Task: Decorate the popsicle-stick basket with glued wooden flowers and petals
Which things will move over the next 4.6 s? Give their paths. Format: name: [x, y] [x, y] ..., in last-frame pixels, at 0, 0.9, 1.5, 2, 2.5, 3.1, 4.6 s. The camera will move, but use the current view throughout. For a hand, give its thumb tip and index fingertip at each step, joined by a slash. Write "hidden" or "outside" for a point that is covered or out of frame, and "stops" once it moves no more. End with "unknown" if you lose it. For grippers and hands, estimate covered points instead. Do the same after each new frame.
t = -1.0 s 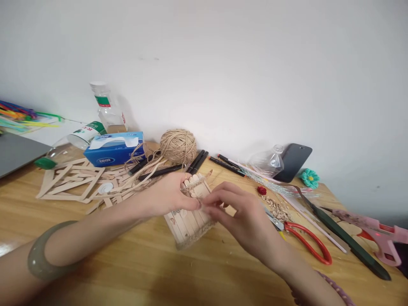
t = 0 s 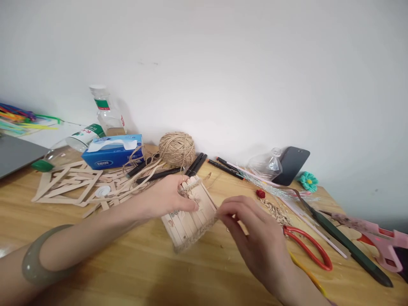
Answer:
tiny wooden petal: [217, 212] [199, 210] [201, 209] [200, 210] [201, 211] [200, 212] [200, 217]
right hand: [224, 210]/[219, 217] [205, 210]/[199, 218] [205, 209]/[203, 213] [206, 212]/[203, 218] [208, 212]/[203, 219] [208, 213]/[203, 218] [208, 216]/[202, 223]

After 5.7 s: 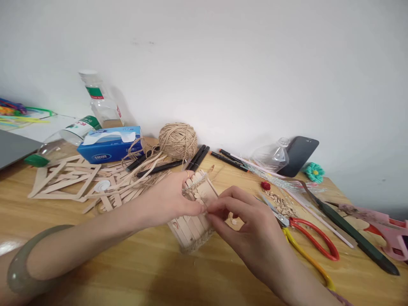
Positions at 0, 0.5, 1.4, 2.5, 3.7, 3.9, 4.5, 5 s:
popsicle-stick basket: [193, 216] [197, 215] [195, 207] [189, 208] stops
tiny wooden petal: hidden hidden [234, 227] [203, 202] [206, 194] [205, 197] hidden hidden
tiny wooden petal: hidden hidden hidden hidden hidden hidden [233, 221] [243, 220]
left hand: [205, 208]/[210, 193] [203, 214]/[200, 201] [202, 205]/[199, 192] [201, 200]/[204, 187] [200, 200]/[204, 188] [201, 200]/[202, 190] [199, 200]/[198, 188] [201, 200]/[199, 189]
right hand: [212, 211]/[204, 217] [245, 201]/[241, 206] [242, 229]/[236, 231] [213, 200]/[208, 208] [213, 196]/[206, 199] [211, 197]/[206, 204] [238, 200]/[234, 204] [240, 224]/[236, 229]

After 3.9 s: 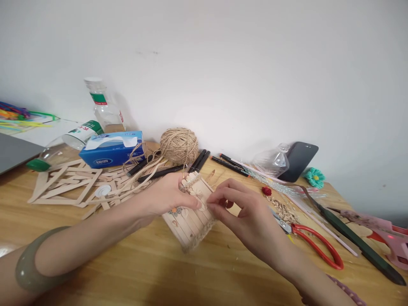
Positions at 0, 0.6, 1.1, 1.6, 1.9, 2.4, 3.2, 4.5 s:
tiny wooden petal: hidden [235, 228] [244, 227] [254, 226] [233, 207] [216, 195] [219, 205] [209, 207]
right hand: [213, 204]/[207, 210] [239, 206]/[235, 211] [242, 231]/[237, 236] [257, 226]/[253, 231] [240, 206]/[232, 210] [228, 200]/[215, 197] [224, 205]/[223, 213] [223, 207]/[208, 210]

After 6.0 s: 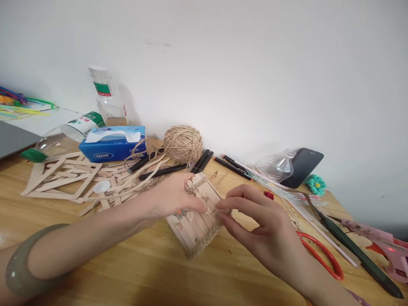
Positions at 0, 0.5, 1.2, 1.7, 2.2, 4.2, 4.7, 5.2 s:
popsicle-stick basket: [194, 216] [195, 216] [199, 216] [199, 218] [199, 214] [224, 200] [222, 202] [224, 204]
left hand: [210, 209]/[210, 198] [210, 210]/[210, 197] [210, 210]/[208, 201] [212, 210]/[212, 202] [208, 170]/[208, 182] [247, 159]/[236, 185] [241, 164]/[231, 182] [244, 164]/[233, 188]
right hand: [224, 211]/[215, 214] [222, 212]/[215, 220] [237, 210]/[225, 210] [242, 218]/[227, 213] [277, 228]/[267, 224] unknown

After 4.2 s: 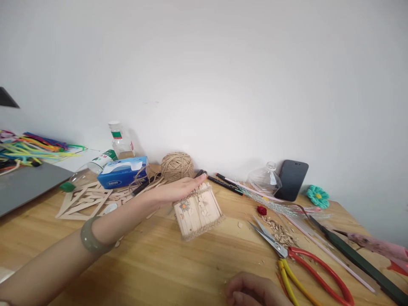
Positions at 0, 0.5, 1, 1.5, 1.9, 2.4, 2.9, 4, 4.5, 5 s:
popsicle-stick basket: [198, 211] [197, 213] [199, 215] [198, 217] [197, 216] [194, 213] [192, 205] [204, 183] [215, 186] [219, 189]
left hand: [210, 175]/[212, 198] [208, 179]/[210, 196] [211, 179]/[210, 201] [212, 181]/[208, 187] [213, 180]/[208, 187] [211, 174]/[210, 194] [213, 174]/[205, 193] [209, 198]/[206, 194] [218, 204]/[218, 198] [225, 206]/[224, 201]

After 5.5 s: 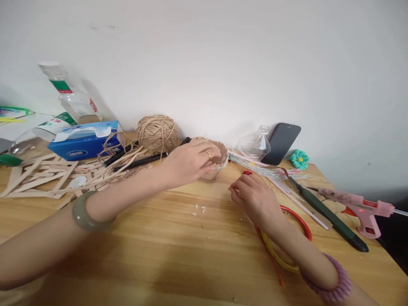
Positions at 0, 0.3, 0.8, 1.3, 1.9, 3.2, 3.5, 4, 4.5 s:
red and yellow scissors: [282, 225] [282, 225] [282, 225] [276, 224] [362, 279] [285, 208] stops
small rounded wooden chip: [230, 190] [229, 202] [229, 220] [191, 205] [234, 222] [261, 169] [263, 171] [261, 172] [259, 171]
left hand: [214, 166]/[218, 161] [219, 192]/[223, 192] [228, 221]/[230, 220] [192, 208]/[187, 206] [238, 226]/[231, 221] [263, 171]/[256, 170] [264, 173]/[259, 174] [261, 174]/[257, 176] [256, 163]/[258, 172]
right hand: [234, 187]/[231, 195] [235, 198]/[231, 210] [269, 213]/[260, 212] [275, 233]/[275, 214] [310, 264]/[319, 264] [262, 211]/[252, 201] [261, 212]/[251, 200] [266, 214]/[255, 208] [269, 215]/[257, 212]

